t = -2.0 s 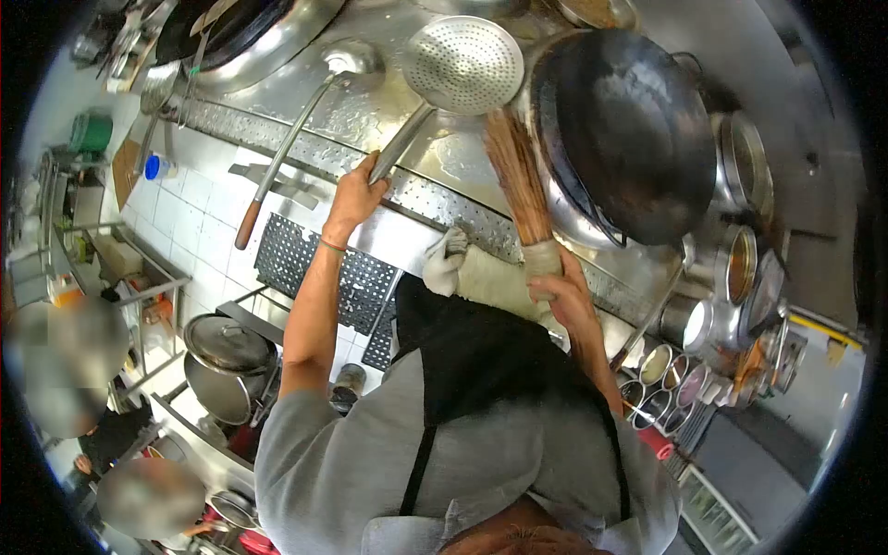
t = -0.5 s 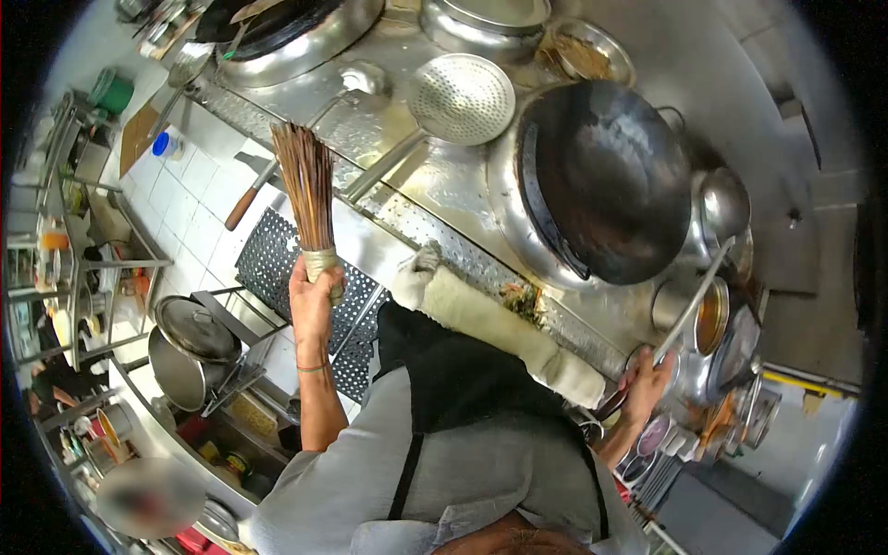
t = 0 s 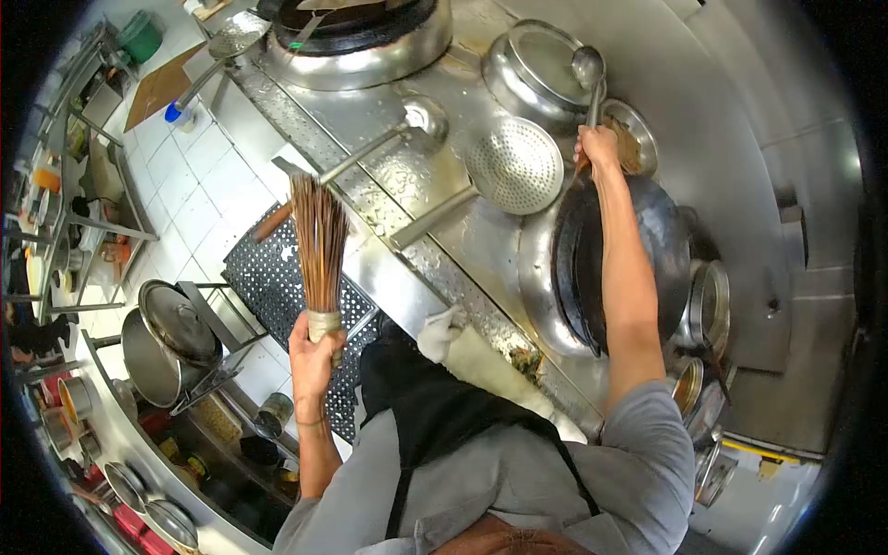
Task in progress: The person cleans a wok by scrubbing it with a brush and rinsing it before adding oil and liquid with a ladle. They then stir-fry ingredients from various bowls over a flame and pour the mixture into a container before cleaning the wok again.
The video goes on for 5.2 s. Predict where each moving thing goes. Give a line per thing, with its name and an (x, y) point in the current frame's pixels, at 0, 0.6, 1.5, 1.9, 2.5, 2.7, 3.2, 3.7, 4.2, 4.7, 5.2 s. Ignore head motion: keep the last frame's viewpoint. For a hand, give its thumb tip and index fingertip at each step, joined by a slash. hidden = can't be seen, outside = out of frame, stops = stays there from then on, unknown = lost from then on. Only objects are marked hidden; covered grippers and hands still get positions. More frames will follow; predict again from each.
bamboo wok brush: (320, 257) (285, 248) (281, 269) (285, 271) (304, 249) (330, 233) (438, 227) (489, 272) (594, 413) (579, 395) (486, 282)
steel ladle with dark handle: (592, 108) (578, 26) (586, 103) (605, 131) (652, 198) (698, 281) (632, 422) (599, 423) (617, 432) (607, 428) (618, 412)
left hand: (339, 333)/(330, 318) (308, 321)/(302, 305) (309, 335)/(303, 316) (311, 331)/(307, 315) (324, 311)/(318, 298) (341, 291)/(338, 278) (425, 275)/(421, 269) (465, 335)/(460, 327) (568, 422)/(585, 400) (568, 401)/(573, 385) (482, 299)/(471, 289)
right hand: (580, 129)/(580, 134) (592, 29)/(594, 33) (608, 115)/(585, 109) (630, 155)/(609, 146) (644, 217)/(647, 199) (680, 297)/(689, 281) (604, 446)/(618, 436) (565, 450)/(586, 444) (591, 455)/(606, 449) (581, 448)/(597, 443) (587, 439)/(598, 433)

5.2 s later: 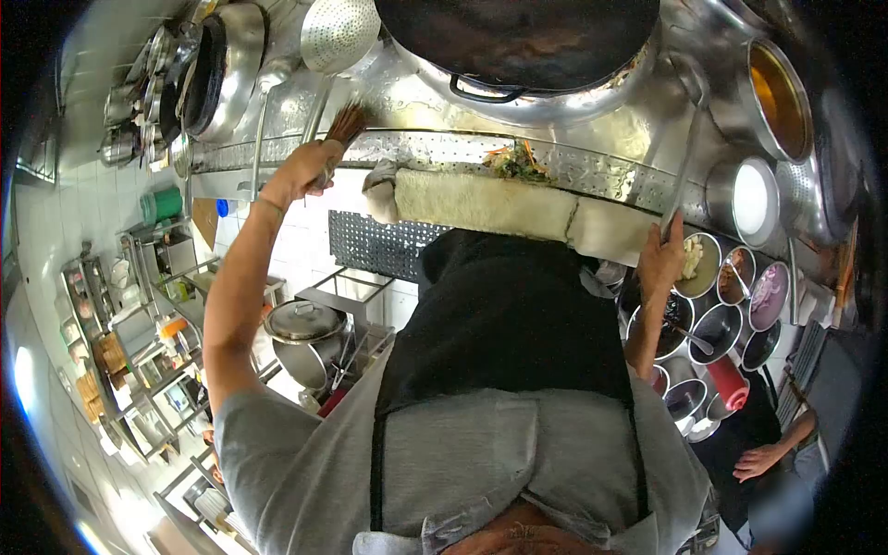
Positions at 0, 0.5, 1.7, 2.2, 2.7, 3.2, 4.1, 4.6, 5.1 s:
bamboo wok brush: (337, 139) (484, 180) (405, 179) (405, 187) (392, 178) (393, 175) (369, 178) (374, 175) (386, 189)
steel ladle with dark handle: (685, 166) (689, 181) (589, 215) (560, 175) (631, 196) (679, 226) outside outside hidden
clump of vegetable scraps: (518, 164) (518, 164) (518, 164) (518, 164) (550, 176) hidden hidden hidden hidden
left hand: (338, 154)/(339, 152) (481, 182)/(484, 191) (381, 212)/(386, 190) (383, 220)/(387, 201) (367, 213)/(374, 193) (366, 204)/(375, 188) (355, 221)/(362, 198) (357, 218)/(363, 196) (369, 231)/(373, 212)
right hand: (656, 227)/(674, 212) (661, 235)/(676, 217) (636, 295)/(637, 260) (635, 238)/(628, 204) (692, 260)/(687, 234) (700, 303)/(688, 287) outside outside unknown

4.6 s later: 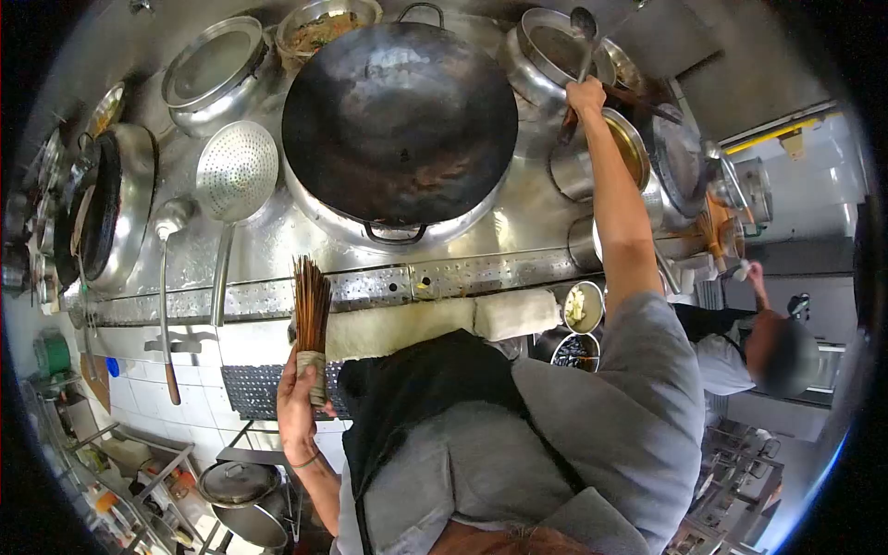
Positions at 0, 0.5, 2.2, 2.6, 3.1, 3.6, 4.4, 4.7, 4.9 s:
bamboo wok brush: (311, 326) (324, 338) (329, 353) (488, 289) (434, 286) (349, 300) (411, 315) (533, 279) (531, 265)
steel ladle with dark handle: (584, 67) (576, 20) (676, 230) (638, 229) (608, 228) (604, 219) (605, 207) (601, 214) (617, 204)
left hand: (310, 368)/(303, 347) (326, 378)/(316, 360) (317, 425)/(292, 377) (465, 326)/(471, 285) (407, 297)/(407, 290) (324, 324)/(333, 299) (420, 337)/(417, 333) (540, 324)/(511, 293) (552, 302)/(514, 281)
right hand: (570, 83)/(579, 83) (572, 29)/(571, 36) (654, 165)/(659, 174) (635, 233)/(632, 216) (612, 261)/(614, 238) (605, 262)/(610, 236) (600, 249)/(605, 227) (593, 252)/(602, 230) (602, 250)/(614, 227)

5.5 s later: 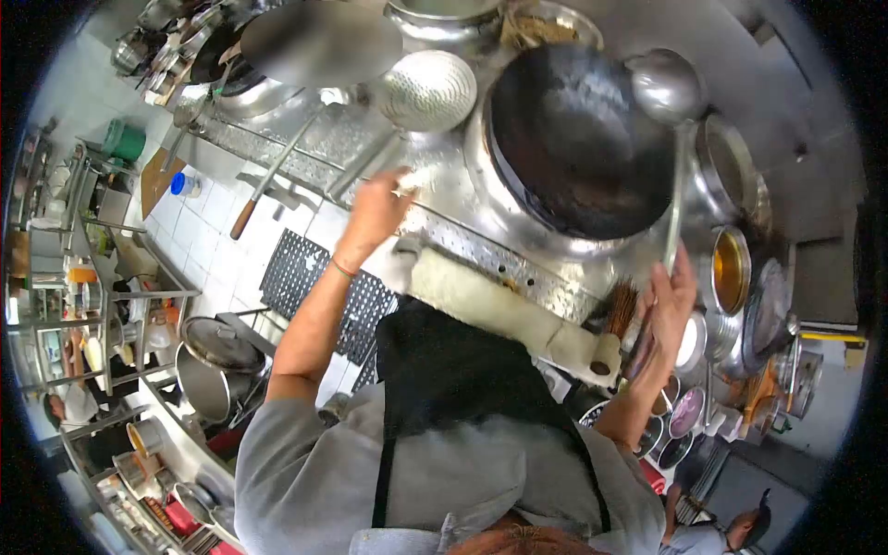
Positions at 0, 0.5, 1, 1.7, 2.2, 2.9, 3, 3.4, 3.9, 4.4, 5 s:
perforated steel skimmer: (413, 111) (375, 126) (322, 150) (325, 154) (328, 150) (384, 136) (390, 135) (410, 129) stops
steel ladle with dark handle: (677, 201) (449, 15) (431, 15) (377, 121) (394, 218) (492, 230) (575, 261) (643, 320) (465, 152) (338, 124) (280, 132)
steel ladle with orange-brown wooden handle: (280, 161) (280, 161) (280, 161) (280, 161) (280, 161) (280, 161) (280, 161) (280, 161) (283, 153) (253, 139) (257, 154)
left hand: (414, 193)/(408, 171) (357, 198)/(360, 201) (307, 232)/(309, 238) (300, 235)/(298, 239) (299, 227)/(295, 230) (350, 207)/(347, 209) (356, 206)/(352, 208) (377, 202)/(376, 203) (263, 201)/(248, 189) (220, 205)/(221, 207) (223, 242)/(215, 250)
right hand: (660, 263)/(675, 240) (425, 29)/(431, 30) (418, 15)/(420, 18) (366, 129)/(363, 152) (390, 235)/(384, 255) (460, 346)/(481, 289) (503, 359)/(551, 311) (561, 359)/(602, 353) (419, 231)/(452, 187) (301, 153)/(325, 127) (245, 198)/(252, 186)

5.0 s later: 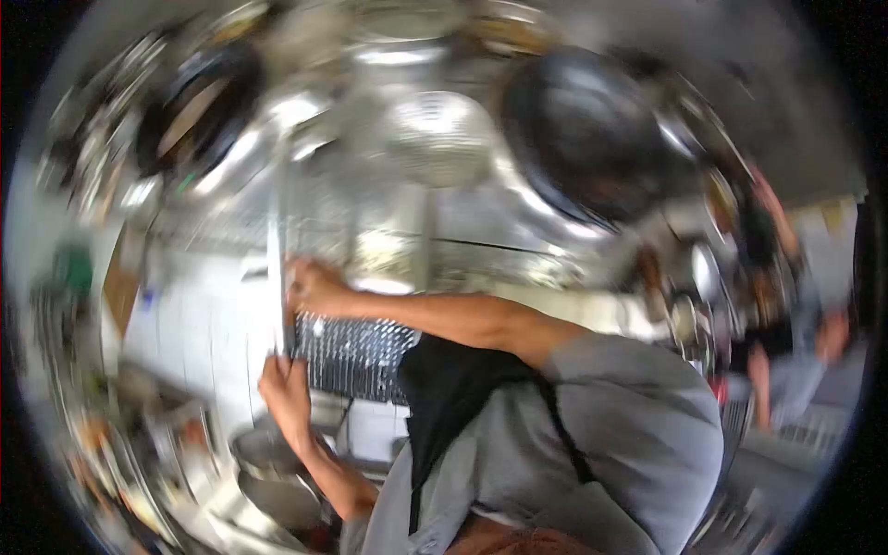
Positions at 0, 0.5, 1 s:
steel ladle with dark handle: (298, 208) (319, 231) (319, 231)
steel ladle with orange-brown wooden handle: (277, 243) (606, 188) (692, 309)
left hand: (296, 362)/(292, 376) (557, 352)/(559, 337) (668, 298)/(652, 300)
right hand: (288, 300)/(284, 281) (584, 313)/(580, 295) (670, 365)/(673, 363)

